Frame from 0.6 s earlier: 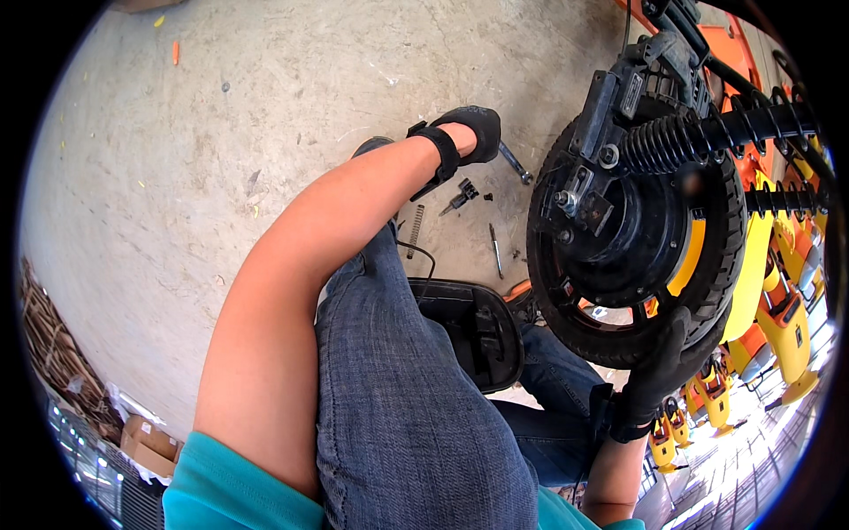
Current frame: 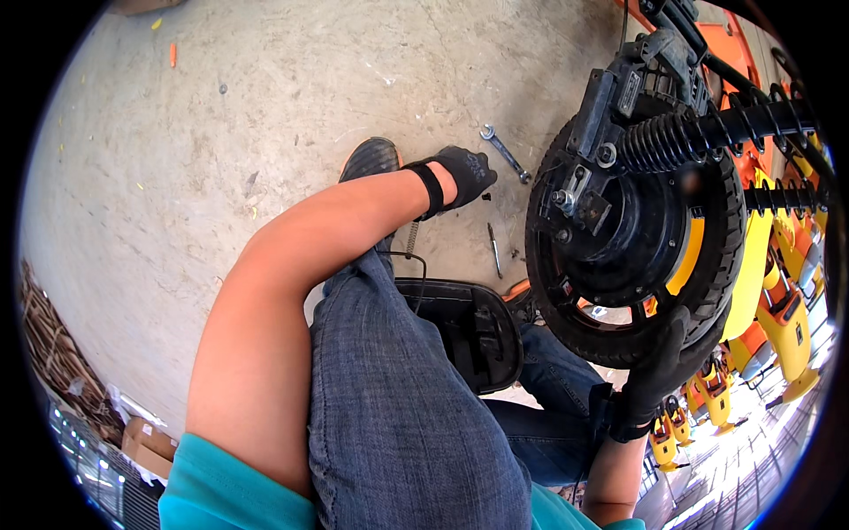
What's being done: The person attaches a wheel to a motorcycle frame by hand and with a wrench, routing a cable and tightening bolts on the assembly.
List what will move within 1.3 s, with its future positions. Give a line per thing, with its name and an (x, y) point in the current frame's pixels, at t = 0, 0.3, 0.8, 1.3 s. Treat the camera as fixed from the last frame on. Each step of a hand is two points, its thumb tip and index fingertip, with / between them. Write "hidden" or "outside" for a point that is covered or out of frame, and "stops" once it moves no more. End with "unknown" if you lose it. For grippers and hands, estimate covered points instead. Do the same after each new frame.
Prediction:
left hand: (464, 188)/(481, 178) (472, 185)/(480, 180) (490, 172)/(502, 163) (543, 145)/(531, 144)

